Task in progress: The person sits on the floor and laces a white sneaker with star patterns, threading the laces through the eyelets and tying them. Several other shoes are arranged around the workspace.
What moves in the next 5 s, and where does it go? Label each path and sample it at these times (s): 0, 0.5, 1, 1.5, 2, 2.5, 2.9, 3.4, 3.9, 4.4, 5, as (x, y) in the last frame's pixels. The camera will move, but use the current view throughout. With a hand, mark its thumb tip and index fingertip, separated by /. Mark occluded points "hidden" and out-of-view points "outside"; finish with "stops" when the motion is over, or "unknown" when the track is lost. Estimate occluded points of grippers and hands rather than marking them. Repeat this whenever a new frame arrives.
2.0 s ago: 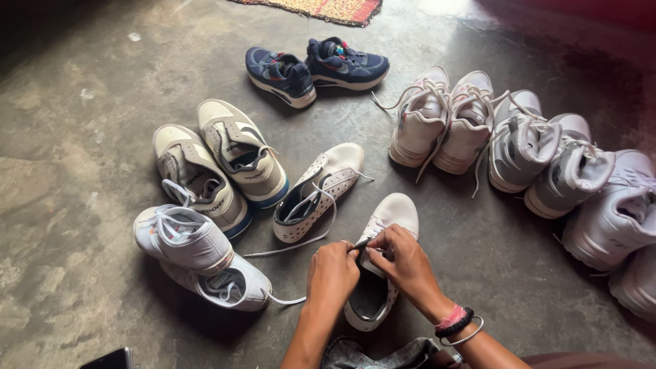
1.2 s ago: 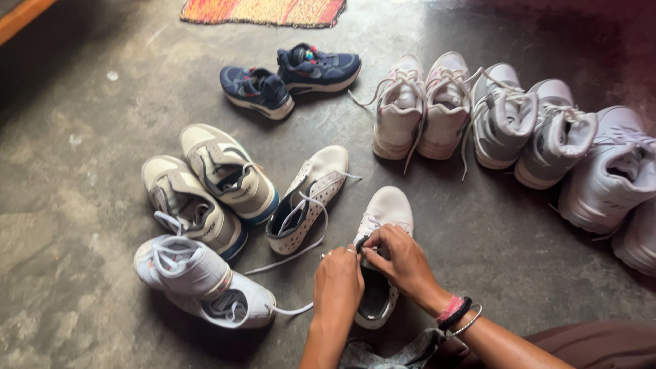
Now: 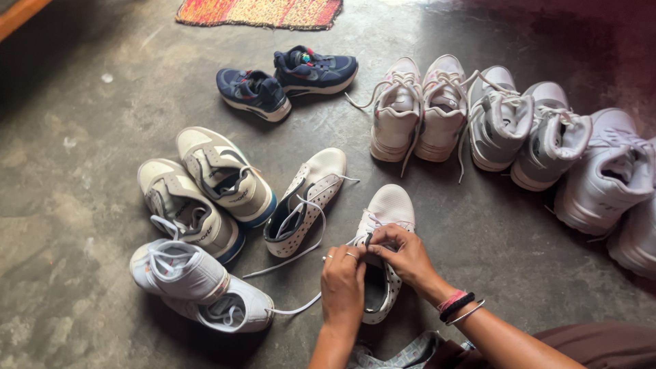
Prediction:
white shoelace: (366, 227) (366, 232) (362, 242) (364, 239) (364, 238) (363, 230) stops
left hand: (362, 262)/(362, 251) (370, 265)/(371, 255) (380, 281)/(379, 259) (369, 269)/(364, 262) (367, 261)/(362, 252) (365, 252)/(356, 242) (370, 252)/(360, 240) (345, 245)/(353, 246) (350, 245)/(355, 243) stops

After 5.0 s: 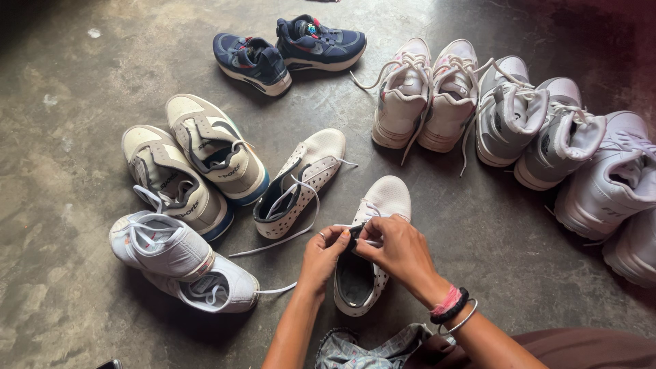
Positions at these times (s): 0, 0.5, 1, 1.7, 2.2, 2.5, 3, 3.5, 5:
white star-patterned sneaker: (370, 246) (369, 247) (368, 246) (369, 246) (369, 247) (384, 249) (390, 235) (395, 231) (367, 245)
white shoelace: (364, 218) (363, 218) (361, 218) (364, 217) (357, 221) (341, 235) (367, 229) (338, 214) (355, 222)
left hand: (347, 233)/(351, 232) (344, 232)/(349, 231) (346, 231)/(350, 230) (349, 234)/(351, 229) (343, 219)/(341, 222) (160, 205)/(171, 215) (354, 238)/(353, 229) (254, 202)/(271, 222) (371, 243)/(368, 238)
right hand: (360, 246)/(369, 240) (365, 240)/(368, 239) (363, 235)/(369, 231) (358, 236)/(366, 232) (360, 250)/(375, 196) (380, 251)/(399, 185) (410, 233)/(422, 187) (411, 223)/(417, 187) (386, 233)/(382, 232)

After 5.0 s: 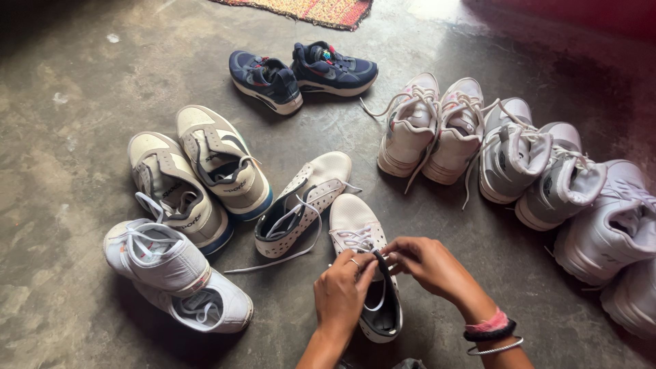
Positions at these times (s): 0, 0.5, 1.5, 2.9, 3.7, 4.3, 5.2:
white star-patterned sneaker: (369, 266) (370, 266) (446, 163) (471, 122) stops
white star-patterned sneaker: (301, 204) (301, 204) (306, 194) (350, 274) stops
white shoelace: (318, 231) (318, 231) (318, 231) (318, 231) (384, 230) (418, 219) (441, 217)
white shoelace: (359, 242) (405, 236) hidden (467, 93) stops
left hand: (374, 265)/(371, 259) (370, 273)/(351, 236) (300, 227)/(289, 209) (312, 291)/(314, 283) (315, 259)/(319, 263) (285, 240)/(294, 240) (285, 253)/(289, 255)
right hand: (389, 256)/(384, 254) (494, 184)/(489, 189) (480, 182)/(488, 148) (389, 277)/(392, 257) (432, 219)/(422, 226) (589, 205)/(585, 189) (556, 195)/(554, 210)

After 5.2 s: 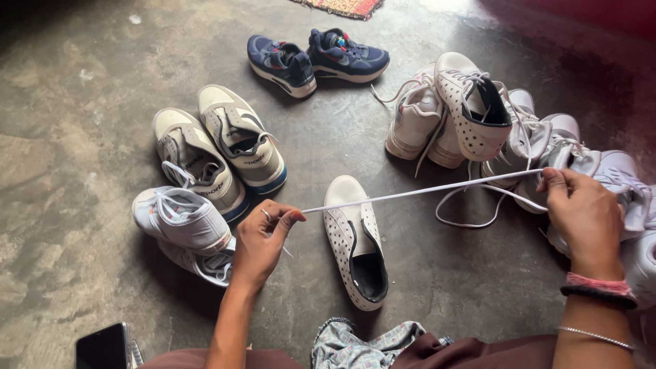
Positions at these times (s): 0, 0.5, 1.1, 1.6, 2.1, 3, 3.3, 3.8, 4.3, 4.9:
white star-patterned sneaker: (355, 242) (355, 242) (357, 238) (350, 241) (348, 255) (344, 265) (342, 267) (341, 267) (347, 258) (368, 245)
white shoelace: (441, 189) (448, 189) (418, 205) (451, 213) (461, 205) (465, 205) (465, 206) (459, 206) (445, 198) (453, 204)
left hand: (298, 213)/(301, 216) (307, 218)/(303, 217) (371, 246)/(370, 221) (355, 238)/(367, 226) (373, 240)/(354, 211) (356, 234)/(363, 226) (358, 234)/(360, 226) (352, 222)/(349, 225) (304, 197)/(309, 203) (357, 197)/(352, 189)
right hand: (547, 170)/(545, 186) (505, 159)/(516, 149) (415, 186)/(404, 167) (385, 205)/(383, 198) (376, 217)/(375, 212) (373, 223)/(371, 209) (372, 224)/(369, 217) (366, 226)/(362, 213) (375, 224)/(372, 214) (385, 207)/(369, 191)

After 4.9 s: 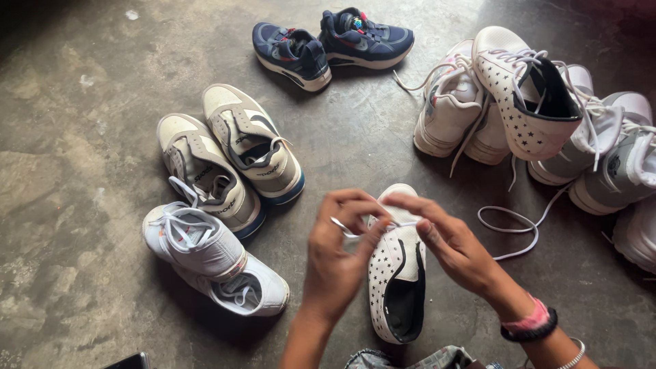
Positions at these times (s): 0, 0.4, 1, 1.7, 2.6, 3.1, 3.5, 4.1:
white star-patterned sneaker: (397, 264) (397, 268) (394, 260) (396, 263) (397, 261) (388, 260) (387, 275) (391, 278)
white shoelace: (502, 223) (509, 216) (502, 229) (510, 228) (501, 233) (496, 227) (361, 234) (509, 247)
left hand: (386, 224)/(379, 213) (401, 244)/(378, 227) (393, 266)/(365, 222) (379, 258)/(373, 223) (378, 232)/(375, 224) (342, 211)/(346, 210) (163, 200)/(174, 201) (324, 207)/(331, 211)
right hand: (419, 228)/(398, 208) (612, 162)/(590, 159) (410, 215)/(408, 208) (395, 226)/(394, 222) (389, 228)/(388, 210) (377, 248)/(365, 213) (379, 253)/(388, 197) (385, 279)/(401, 229)

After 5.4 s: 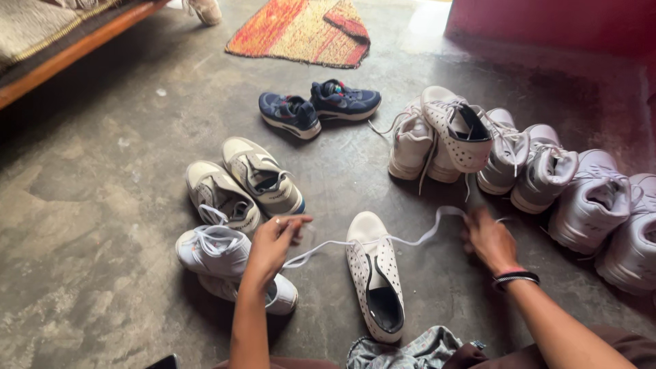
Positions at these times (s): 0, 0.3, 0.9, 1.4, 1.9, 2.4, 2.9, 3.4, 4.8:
white star-patterned sneaker: (374, 277) (374, 277) (374, 277) (374, 277) (374, 277) (371, 276) (368, 278) (368, 280) (420, 273)
white shoelace: (390, 239) (333, 238) (273, 225) (283, 230) (296, 236) (309, 210) (245, 240) (260, 233) (322, 220)
left hand: (298, 220)/(307, 218) (294, 196)/(307, 196) (231, 190)/(236, 177) (256, 196)/(261, 187) (191, 198)/(191, 194) (199, 197)/(199, 193) (75, 237)/(68, 237) (109, 221)/(107, 219) (181, 200)/(188, 198)
right hand: (467, 219)/(470, 219) (362, 180)/(361, 172) (263, 186)/(260, 178) (268, 198)/(271, 193) (381, 240)/(377, 230) (397, 218)/(397, 220) (367, 262)/(370, 231) (363, 241)/(367, 236) (432, 266)/(437, 235)

